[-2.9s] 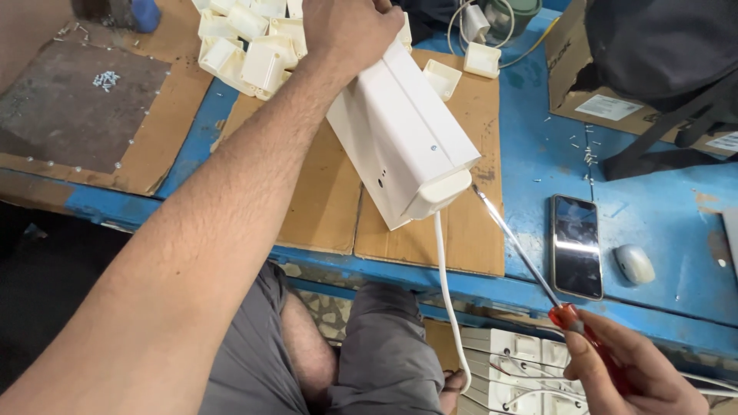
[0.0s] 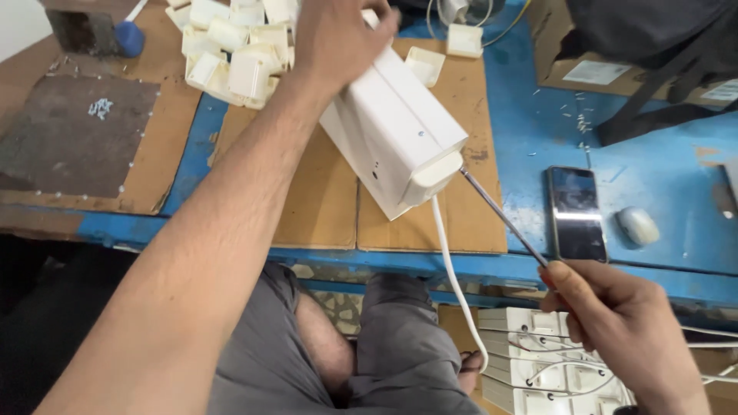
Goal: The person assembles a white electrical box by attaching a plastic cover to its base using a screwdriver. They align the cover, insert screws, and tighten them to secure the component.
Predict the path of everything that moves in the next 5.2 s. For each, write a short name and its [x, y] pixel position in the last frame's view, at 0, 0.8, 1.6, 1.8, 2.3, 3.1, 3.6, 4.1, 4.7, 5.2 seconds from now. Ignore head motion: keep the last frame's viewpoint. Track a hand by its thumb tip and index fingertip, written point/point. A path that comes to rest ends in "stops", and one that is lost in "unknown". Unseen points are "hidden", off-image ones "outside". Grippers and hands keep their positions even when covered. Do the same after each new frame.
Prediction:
red-handled screwdriver: [540, 261] [545, 248] [544, 245] [539, 249] [542, 240] [548, 251] [550, 245] [563, 229] [545, 247] [552, 249]
right hand: [563, 271]/[556, 277] [562, 276]/[569, 250] [551, 271]/[573, 244] [550, 266]/[567, 245] [545, 262]/[558, 261] [573, 292]/[592, 266] [599, 258]/[575, 269] [584, 270]/[595, 239] [582, 269]/[576, 266] [570, 281]/[577, 266]

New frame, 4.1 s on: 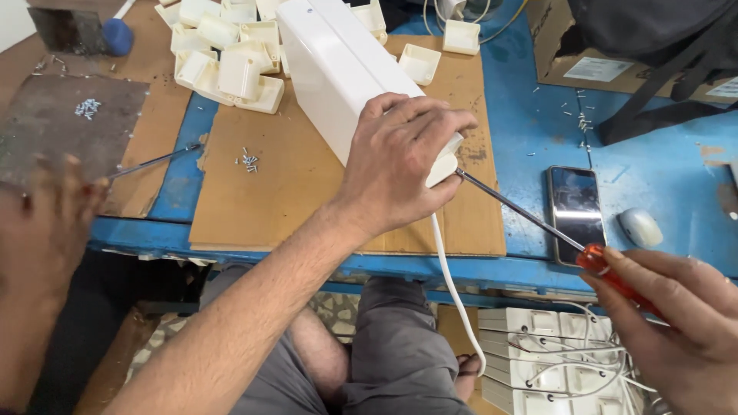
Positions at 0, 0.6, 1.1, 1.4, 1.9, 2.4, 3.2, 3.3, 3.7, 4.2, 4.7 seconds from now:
red-handled screwdriver: [572, 243] [551, 259] [558, 262] [562, 256] [540, 270] [543, 266] [543, 262] [543, 264] [543, 265] [540, 266] [548, 256]
right hand: [594, 288]/[606, 255] [591, 285]/[583, 280] [578, 297]/[584, 280] [573, 296]/[599, 256] [555, 296]/[562, 279] [574, 283]/[549, 293] [572, 267]/[554, 279] [571, 269]/[553, 283] [559, 319]/[571, 279] [560, 310]/[581, 286] [593, 286]/[579, 289]

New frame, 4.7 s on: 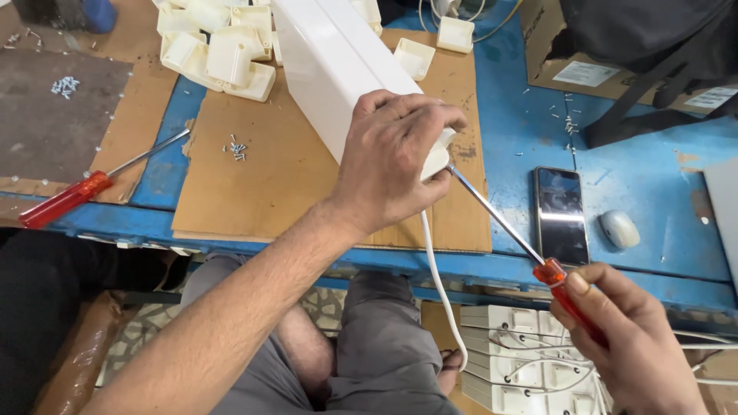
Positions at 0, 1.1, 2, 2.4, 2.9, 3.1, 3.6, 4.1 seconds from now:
left hand: [444, 164]/[456, 121] [444, 168]/[456, 126] [440, 179]/[456, 125] [432, 173]/[453, 125] [445, 180]/[456, 164] [448, 174]/[450, 169] [445, 175]/[461, 138] [444, 170]/[458, 130]
right hand: [578, 286]/[565, 288] [568, 274]/[553, 285] [551, 278]/[555, 271] [539, 290]/[555, 267] [565, 272]/[547, 271] [544, 291]/[561, 265] [564, 285]/[576, 258] [547, 296]/[557, 276]

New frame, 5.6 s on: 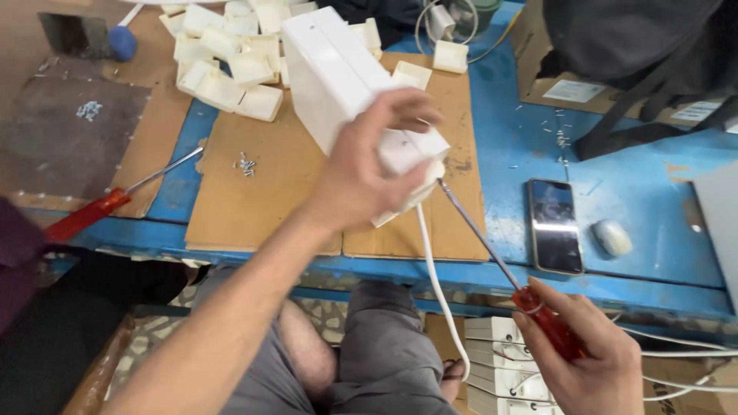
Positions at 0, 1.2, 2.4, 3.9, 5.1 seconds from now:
red-handled screwdriver: [514, 284] [520, 270] [527, 269] [530, 268] [520, 266]
white electrical box with cord: [357, 110] [370, 129] stops
left hand: [428, 164]/[424, 101] [357, 31]/[326, 11] [357, 32]/[322, 2] [355, 35]/[323, 11] [351, 31]/[321, 6]
right hand: [521, 316]/[534, 278] [532, 316]/[541, 279] [540, 306]/[551, 276] [537, 306]/[551, 293] [528, 298]/[537, 282]

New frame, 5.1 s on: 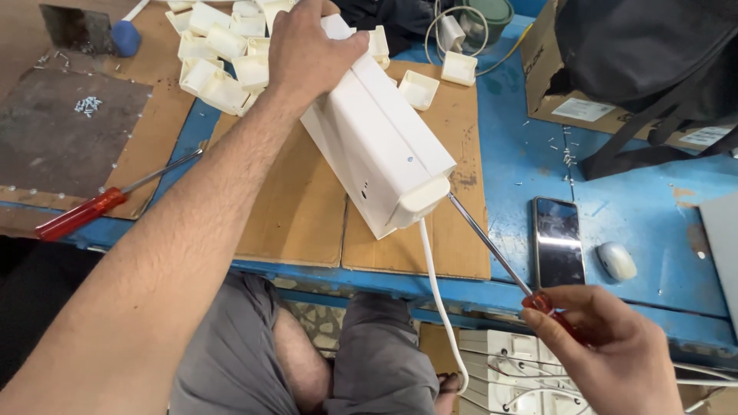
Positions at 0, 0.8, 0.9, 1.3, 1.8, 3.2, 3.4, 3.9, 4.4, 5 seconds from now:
right hand: [531, 321]/[540, 305] [541, 309]/[543, 300] [544, 302]/[535, 304] [544, 319]/[554, 301] [543, 323]/[549, 307] [534, 317]/[542, 298] [555, 302]/[541, 305] [529, 306]/[545, 293] [535, 304]/[534, 297] [537, 297]/[529, 297]

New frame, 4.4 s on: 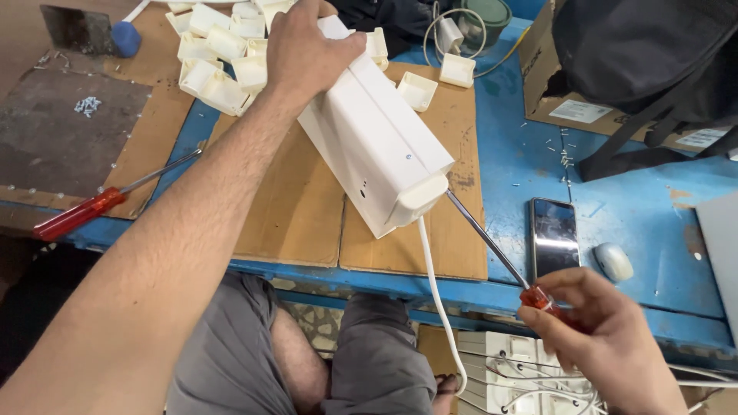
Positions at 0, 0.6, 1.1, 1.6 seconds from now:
red-handled screwdriver: [522, 282] [522, 284] [512, 291] [473, 322]
right hand: [535, 302]/[535, 295] [537, 295]/[530, 295] [523, 326]/[527, 296] [487, 364]/[493, 335]

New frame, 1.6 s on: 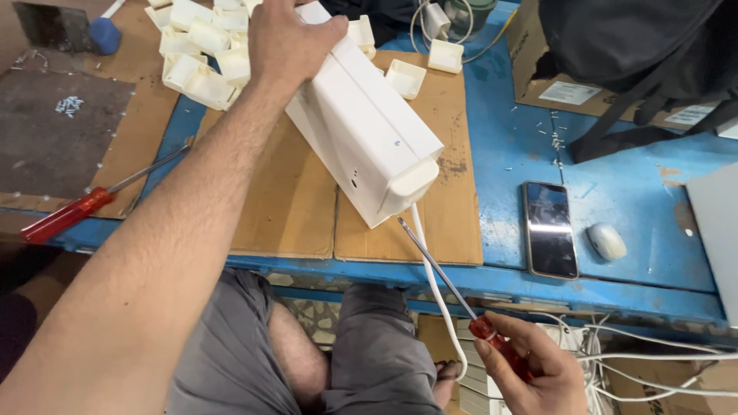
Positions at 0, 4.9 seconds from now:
red-handled screwdriver: [468, 309] [393, 322]
right hand: [483, 349]/[488, 320] [386, 338]/[379, 345]

